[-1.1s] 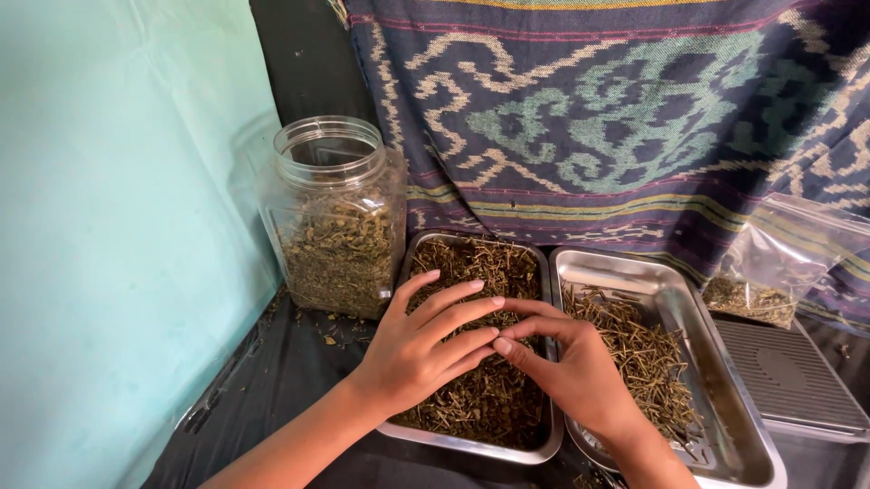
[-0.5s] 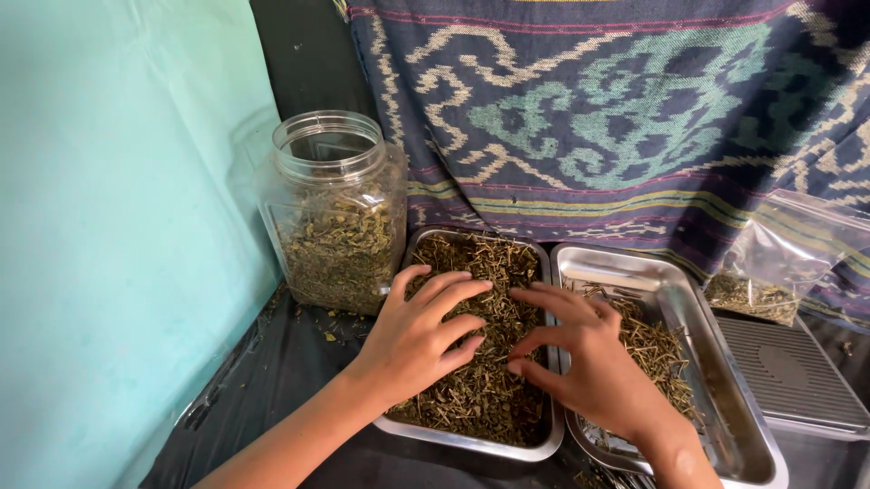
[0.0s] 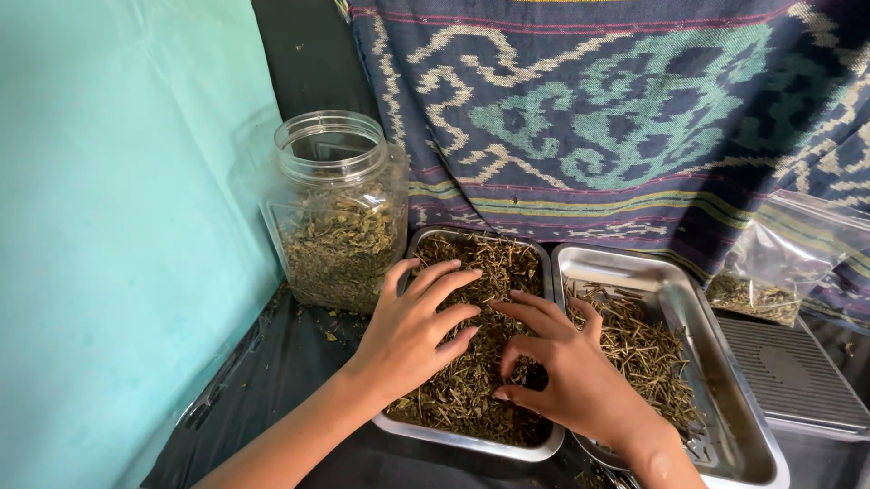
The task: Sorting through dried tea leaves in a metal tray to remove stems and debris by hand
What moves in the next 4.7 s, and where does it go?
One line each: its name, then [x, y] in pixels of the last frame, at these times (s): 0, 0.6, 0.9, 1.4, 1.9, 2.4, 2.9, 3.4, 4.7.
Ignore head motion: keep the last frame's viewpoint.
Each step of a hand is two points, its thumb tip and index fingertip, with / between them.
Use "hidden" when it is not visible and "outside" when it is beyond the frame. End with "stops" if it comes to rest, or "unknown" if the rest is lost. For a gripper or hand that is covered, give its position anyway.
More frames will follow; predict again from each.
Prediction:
thin dried tea stem: hidden hidden hidden [510, 350] [574, 305] [576, 311] hidden hidden hidden
left hand: [476, 329]/[477, 313] [480, 332]/[482, 323] [477, 329]/[478, 323] [476, 330]/[477, 328] [470, 320]/[468, 322] [467, 314]/[457, 320] [467, 318]/[466, 316] [467, 319]/[466, 320] [469, 323]/[464, 324]
right hand: [496, 401]/[510, 384] [511, 369]/[509, 371] [530, 346]/[527, 350] [511, 357]/[514, 361] [580, 314]/[578, 310] [577, 321]/[578, 315] [513, 357]/[512, 351] [505, 359]/[506, 361] [492, 368]/[485, 352]

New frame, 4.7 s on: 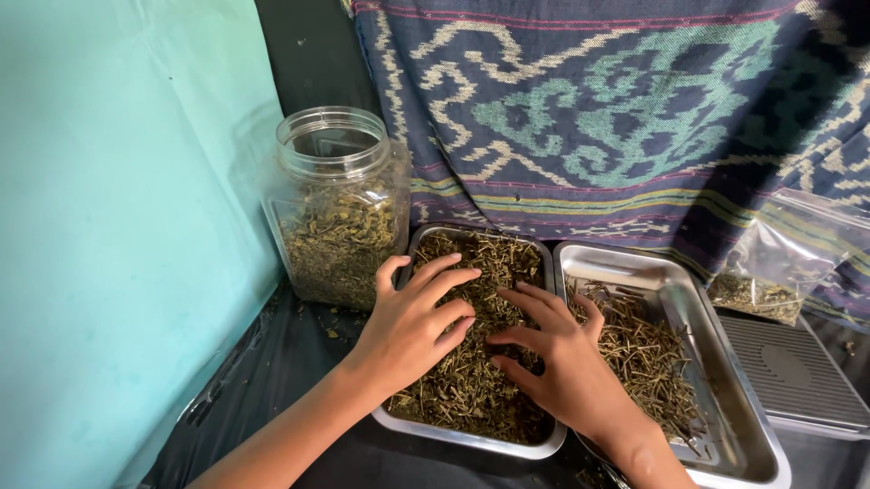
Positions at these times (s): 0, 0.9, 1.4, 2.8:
small dried tea leaf piece: hidden [505, 337] [501, 335] [315, 110]
left hand: [471, 320]/[467, 321] [497, 348]/[509, 312] [501, 332]/[508, 325] [311, 116]/[310, 125]
right hand: [494, 366]/[488, 349] [506, 340]/[502, 331] [499, 341]/[490, 323] [495, 354]/[488, 328]

